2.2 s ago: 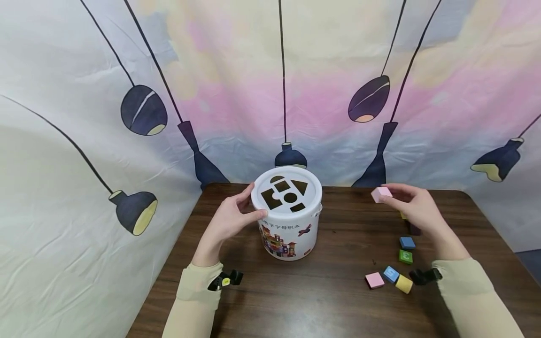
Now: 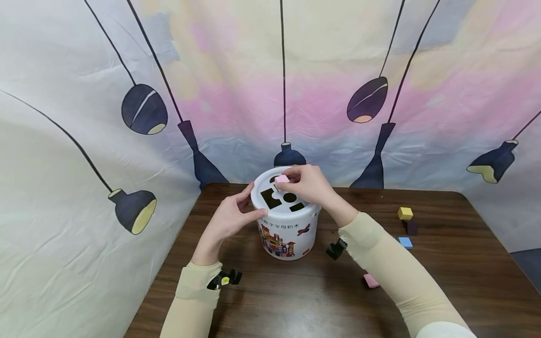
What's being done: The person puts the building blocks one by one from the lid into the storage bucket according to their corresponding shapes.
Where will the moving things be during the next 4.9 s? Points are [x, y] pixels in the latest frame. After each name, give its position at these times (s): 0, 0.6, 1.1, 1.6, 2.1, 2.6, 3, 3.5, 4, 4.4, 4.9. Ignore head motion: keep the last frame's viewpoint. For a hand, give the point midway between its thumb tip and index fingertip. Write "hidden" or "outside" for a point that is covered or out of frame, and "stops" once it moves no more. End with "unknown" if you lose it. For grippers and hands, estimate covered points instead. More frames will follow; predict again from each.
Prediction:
right hand: [272, 181] [274, 182] [275, 182] [275, 179] [329, 173] [382, 191] [398, 200] [401, 210] stops

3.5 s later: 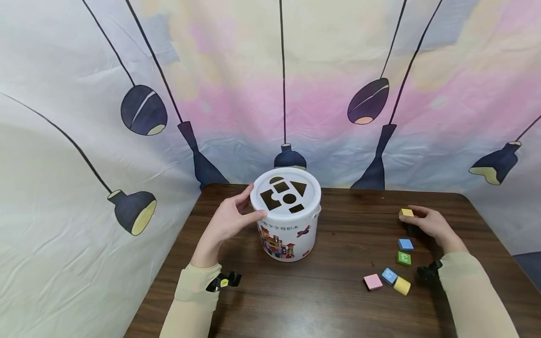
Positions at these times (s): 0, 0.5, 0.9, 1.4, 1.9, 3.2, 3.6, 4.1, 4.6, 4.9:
yellow cube block: [407, 214] [407, 214] [407, 214] [406, 214] [406, 214] [404, 208] [392, 201] [366, 193] [348, 187] [343, 183]
right hand: [402, 212] [403, 213] [402, 213] [403, 213] [403, 213] [401, 206] [388, 200] [361, 192] [342, 186] [336, 183]

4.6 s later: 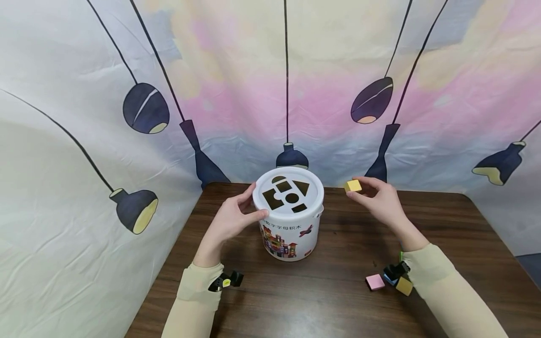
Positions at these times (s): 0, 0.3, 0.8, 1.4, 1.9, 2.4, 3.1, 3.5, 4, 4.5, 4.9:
yellow cube block: [353, 187] [348, 183] [331, 182] [306, 179] [287, 178] [286, 180] [284, 183] hidden hidden hidden hidden
right hand: [345, 186] [339, 183] [324, 181] [299, 178] [278, 177] stops

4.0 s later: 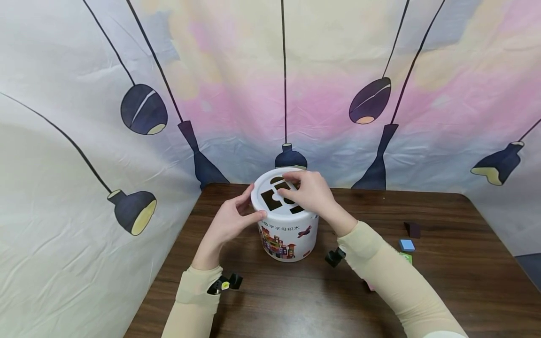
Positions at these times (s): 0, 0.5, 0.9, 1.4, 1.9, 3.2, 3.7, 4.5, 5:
right hand: [274, 184] [275, 182] [275, 182] [307, 166] [369, 193] [409, 226] [408, 227] [410, 225] [410, 220]

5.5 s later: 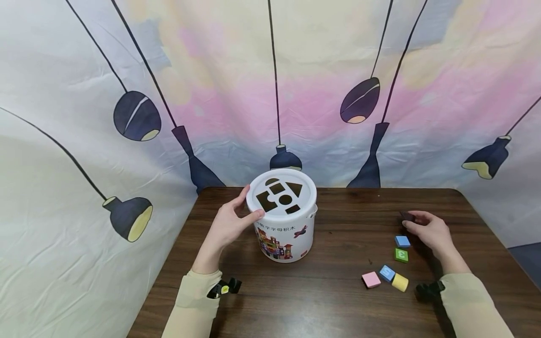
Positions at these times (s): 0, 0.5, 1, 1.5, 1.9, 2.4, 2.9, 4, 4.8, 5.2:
dark brown triangular block: [407, 218] [389, 205] [349, 186] [320, 175] [299, 178] [295, 182] [293, 184] hidden hidden hidden
right hand: [402, 218] [385, 207] [347, 188] [315, 175] [294, 180] [289, 182] [287, 185] [286, 187] [288, 185] [327, 177]

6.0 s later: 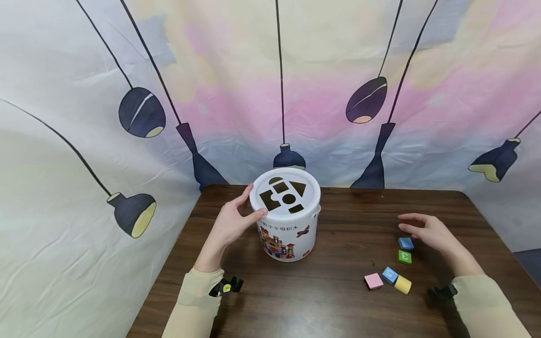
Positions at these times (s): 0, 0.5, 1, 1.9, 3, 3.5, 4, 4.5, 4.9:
blue square block: [406, 243] [406, 243] [406, 242] [406, 243] [412, 243] [412, 241] [409, 238] [401, 224] [388, 216]
right hand: [394, 223] [402, 235] [400, 241] [401, 243] [402, 242] [403, 240] [400, 236] [392, 222] [381, 214]

